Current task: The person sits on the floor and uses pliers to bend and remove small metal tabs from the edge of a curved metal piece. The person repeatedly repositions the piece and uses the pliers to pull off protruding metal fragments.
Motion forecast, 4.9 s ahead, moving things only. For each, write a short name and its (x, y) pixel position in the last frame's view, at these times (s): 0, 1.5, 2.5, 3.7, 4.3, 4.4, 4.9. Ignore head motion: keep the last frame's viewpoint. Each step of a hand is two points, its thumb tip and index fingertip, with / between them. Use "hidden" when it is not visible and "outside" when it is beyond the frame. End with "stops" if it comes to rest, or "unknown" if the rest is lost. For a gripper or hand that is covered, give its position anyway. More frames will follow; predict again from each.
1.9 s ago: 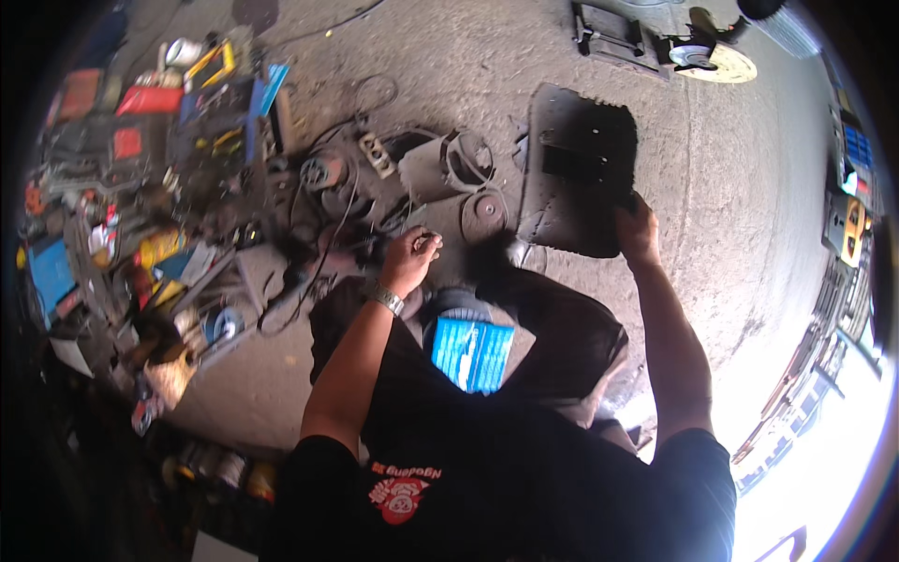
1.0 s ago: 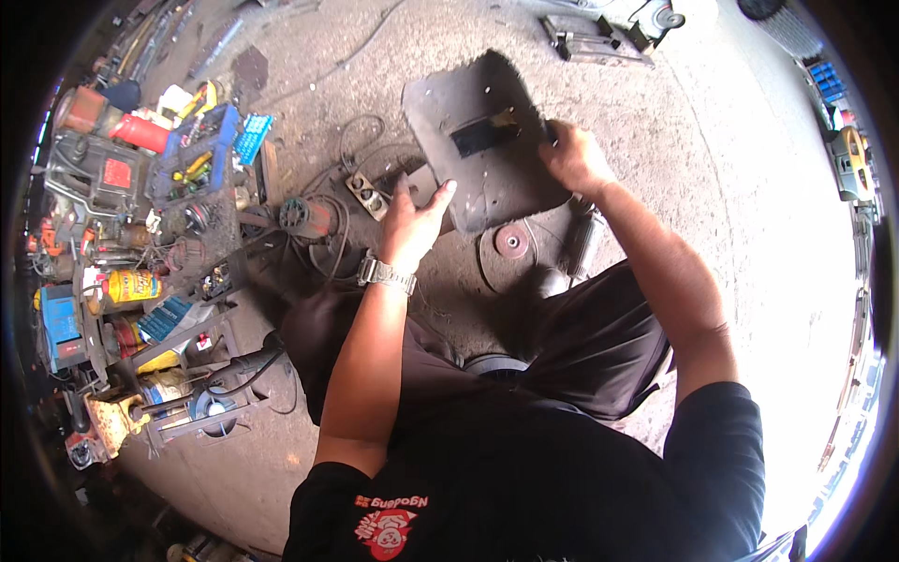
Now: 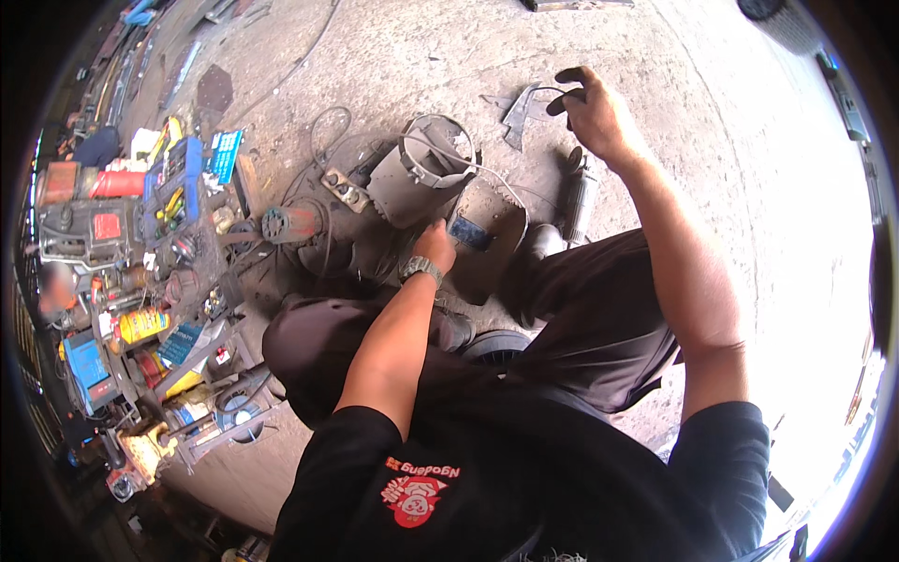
dark welding mask with jagged edge: (478, 239) (458, 242) stops
thin metal wire rod: (548, 90) (402, 158) (439, 164) (444, 174) (369, 153) (358, 150) (310, 140)
left hand: (442, 240)/(442, 225) (399, 172)/(411, 158) (430, 161)/(452, 171) (438, 170)/(445, 182) (345, 137)/(359, 135) (323, 132)/(337, 127) (308, 143)/(322, 135)
right hand: (568, 98)/(557, 89) (468, 200)/(465, 189) (476, 134)/(475, 142) (474, 158)/(477, 156) (496, 94)/(501, 80) (499, 188)/(513, 185) (494, 257)/(495, 256)

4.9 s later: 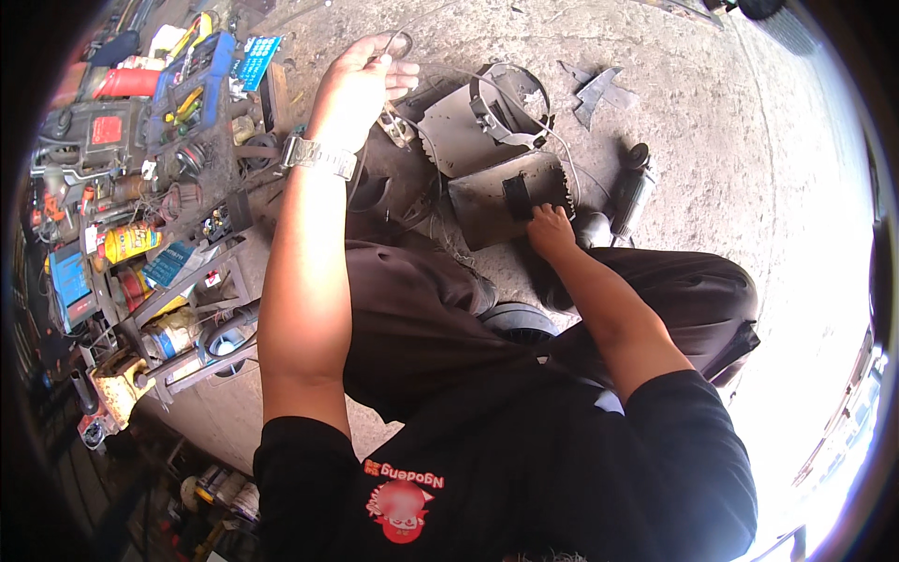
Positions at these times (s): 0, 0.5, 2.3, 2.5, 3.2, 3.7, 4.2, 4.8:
dark welding mask with jagged edge: (508, 200) (518, 228) (520, 229) (520, 229) (520, 229) (520, 229) (511, 231) (611, 160)
thin metal wire rod: (385, 53) (327, 54) (302, 71) (335, 49) (409, 41) (400, 40) (429, 42) (467, 71)
green-handled pliers: hidden hidden (398, 149) (583, 133) (615, 192) (615, 178) (598, 201) (598, 201)
left hand: (383, 56)/(400, 51) (324, 54)/(341, 42) (293, 60)/(302, 49) (332, 38)/(339, 23) (398, 48)/(407, 39) (389, 56)/(398, 51) (404, 60)/(412, 54) (449, 79)/(460, 72)
right hand: (535, 229)/(536, 228) (478, 224)/(479, 219) (413, 174)/(415, 175) (555, 136)/(559, 146) (594, 182)/(591, 195) (604, 191)/(610, 198) (547, 184)/(543, 191) (653, 151)/(647, 139)

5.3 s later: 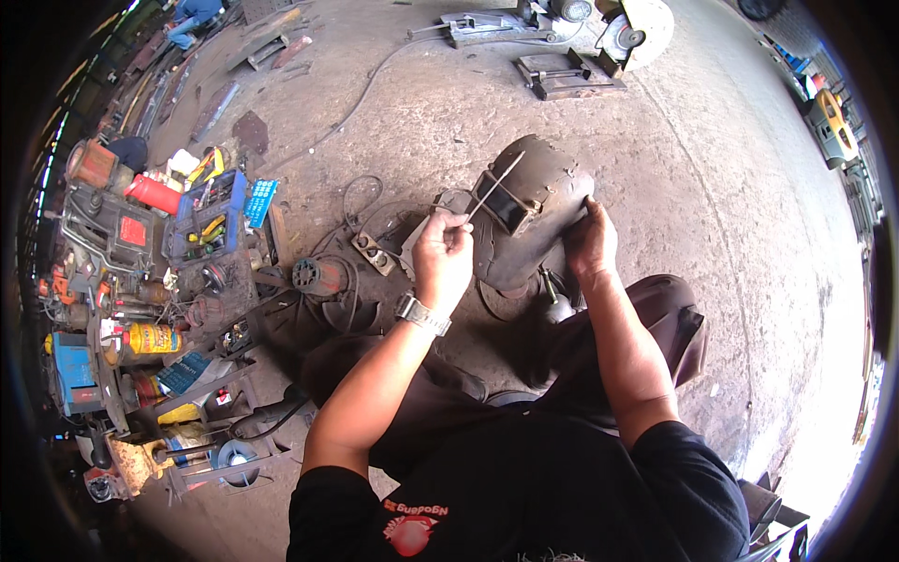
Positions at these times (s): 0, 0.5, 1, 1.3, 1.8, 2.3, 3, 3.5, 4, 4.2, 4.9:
dark welding mask with jagged edge: (531, 208) (523, 197) (518, 192) (517, 192) (517, 191) (513, 193) (516, 192) (516, 195) (511, 194) (512, 195) (522, 220)
thin metal wire rod: (489, 194) (501, 198) (500, 198) (498, 190) (490, 194) (491, 193) (496, 194) (516, 188) (552, 198) (555, 195) (488, 178)
left hand: (464, 228)/(466, 222) (496, 236)/(494, 228) (507, 229)/(501, 227) (521, 228)/(514, 230) (519, 224)/(518, 231) (525, 222)/(524, 229) (521, 226)/(520, 228) (515, 232)/(512, 232) (523, 238)/(524, 233) (519, 235)/(521, 230) (479, 221)/(477, 219)
right hand: (589, 201)/(573, 193) (584, 202)/(570, 193) (583, 201)/(569, 189) (581, 200)/(571, 194) (582, 200)/(571, 195) (582, 195)/(576, 203) (581, 195)/(569, 193) (583, 199)/(565, 187) (582, 198)/(569, 197) (582, 200)/(564, 188) (570, 205)/(560, 202)

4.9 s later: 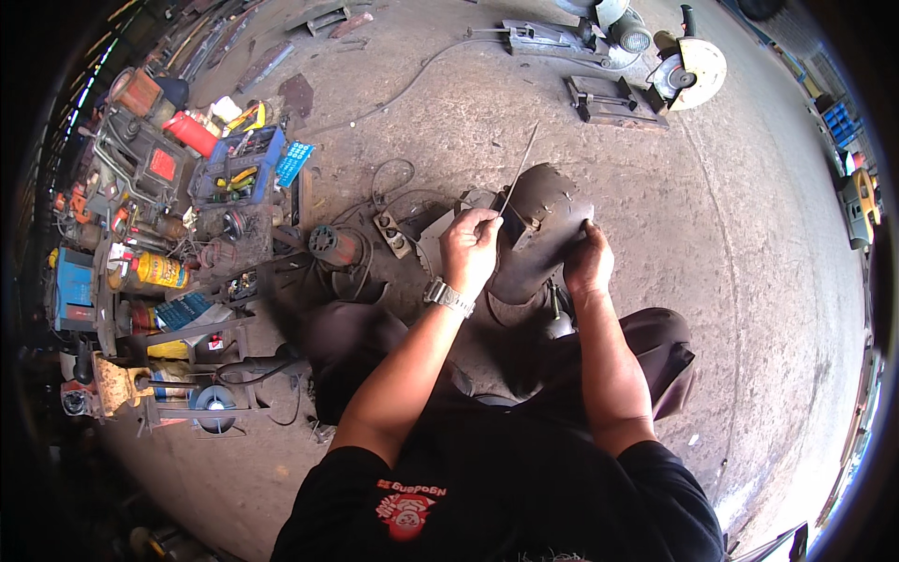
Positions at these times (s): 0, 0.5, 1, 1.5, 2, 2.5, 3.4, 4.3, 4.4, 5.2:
dark welding mask with jagged edge: (538, 228) (533, 213) (527, 210) (531, 209) (531, 208) (534, 210) (525, 278) (481, 345) stops
thin metal wire rod: (514, 183) (506, 208) (506, 211) (509, 210) (509, 212) (514, 208) (450, 195) (415, 213) (408, 172) (400, 194)
green-handled pliers: (556, 301) (556, 301) (556, 301) (556, 301) (556, 301) (556, 301) hidden (551, 288) (551, 288) (554, 163)
left hand: (497, 221)/(495, 219) (517, 241)/(510, 244) (524, 239)/(517, 241) (527, 243)/(519, 237) (528, 242)/(518, 237) (528, 242)/(520, 236) (442, 195)/(447, 196) (403, 176)/(412, 179) (394, 176)/(405, 179) (394, 168)/(402, 168)
right hand: (588, 224)/(579, 220) (582, 224)/(577, 224) (587, 222)/(583, 231) (589, 224)/(581, 219) (586, 224)/(581, 226) (587, 225)/(581, 223) (560, 247)/(566, 251) (545, 305)/(559, 304) (548, 304)/(557, 303) (551, 186)/(548, 150)

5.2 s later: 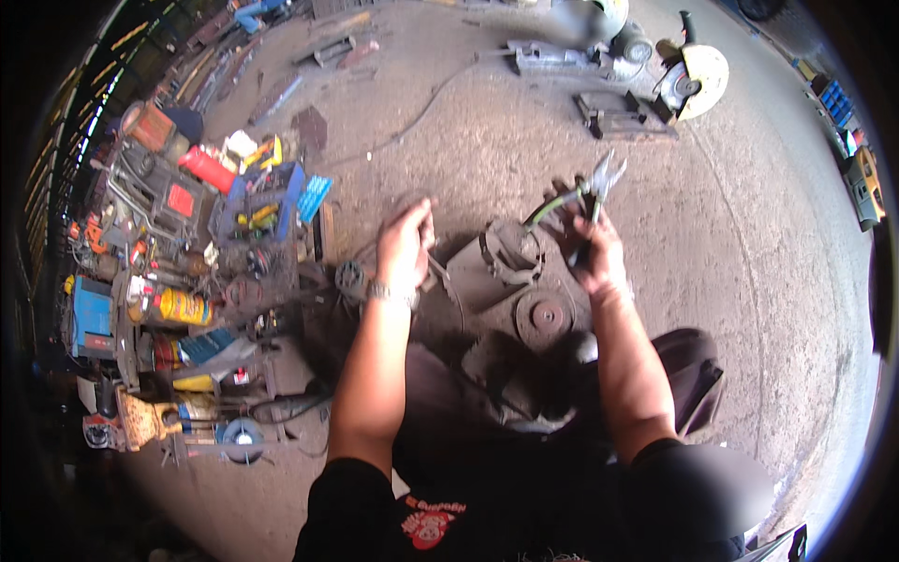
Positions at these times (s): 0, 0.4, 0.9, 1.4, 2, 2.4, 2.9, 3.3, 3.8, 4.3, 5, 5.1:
thin metal wire rod: (433, 232) (424, 229) (503, 232) (503, 234) (515, 243) (514, 260) (514, 249) (519, 240) (521, 242) (514, 234) (503, 226) (503, 226)
green-handled pliers: (587, 200) (547, 248) (519, 271) (517, 271) (517, 284) (518, 298) (523, 305) (526, 291) (530, 291) (523, 290) stops
left hand: (425, 205)/(433, 206) (420, 227)/(425, 225) (491, 239)/(494, 240) (493, 242)/(490, 244) (502, 247)/(493, 254) (497, 252)/(486, 264) (491, 241)/(492, 261) (494, 235)/(502, 246) (498, 247)/(501, 259) (491, 246)/(495, 259) (468, 227)/(481, 242) (464, 225)/(479, 240)
right hand: (582, 220)/(576, 182) (531, 273)/(533, 262) (521, 301)/(526, 289) (524, 302)/(527, 276) (510, 309)/(525, 331) (513, 326)/(516, 336) (512, 316)/(515, 321) (518, 298)/(520, 305) (521, 302)/(524, 310) (523, 311)/(518, 321) (519, 305)/(510, 305) (521, 305)/(514, 301)

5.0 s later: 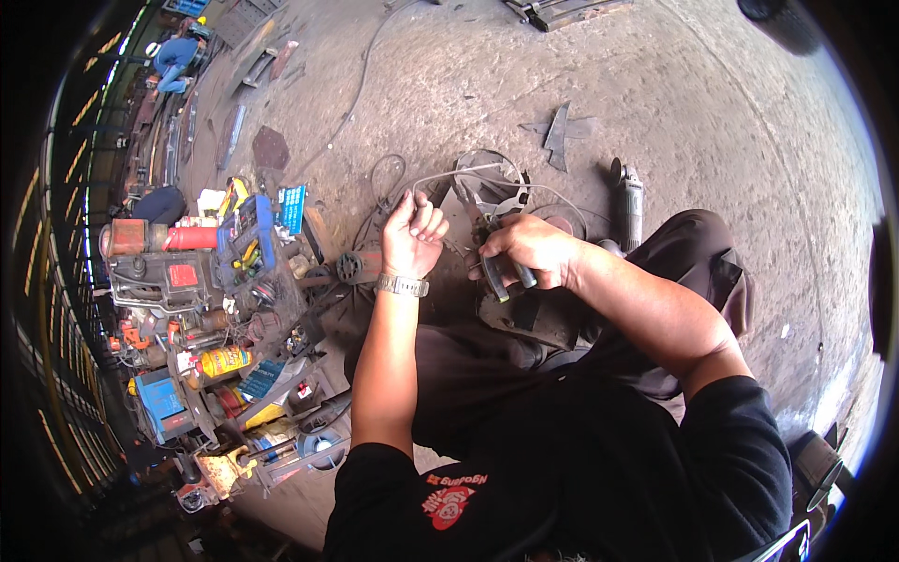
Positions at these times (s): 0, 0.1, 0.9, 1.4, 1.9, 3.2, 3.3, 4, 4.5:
thin metal wire rod: (438, 174) (439, 173) (454, 178) (464, 167) (466, 165) (470, 166) (470, 166) (467, 162) (450, 208)
green-handled pliers: (485, 233) (487, 230) (511, 210) (525, 197) (529, 198) (528, 199) (527, 195) stops
left hand: (404, 191)/(420, 201) (400, 191)/(418, 201) (422, 182)/(441, 192) (428, 166)/(444, 178) (426, 167)/(445, 178) (430, 167)/(447, 177) (429, 167)/(446, 177) (422, 168)/(439, 177) (414, 172)/(431, 182)
right hand: (486, 249)/(480, 251) (489, 248)/(484, 245) (508, 237)/(505, 242) (529, 225)/(530, 214) (524, 229)/(521, 219) (523, 223)/(522, 214) (525, 220)/(525, 208) (518, 218)/(519, 217) (529, 208)/(531, 190)

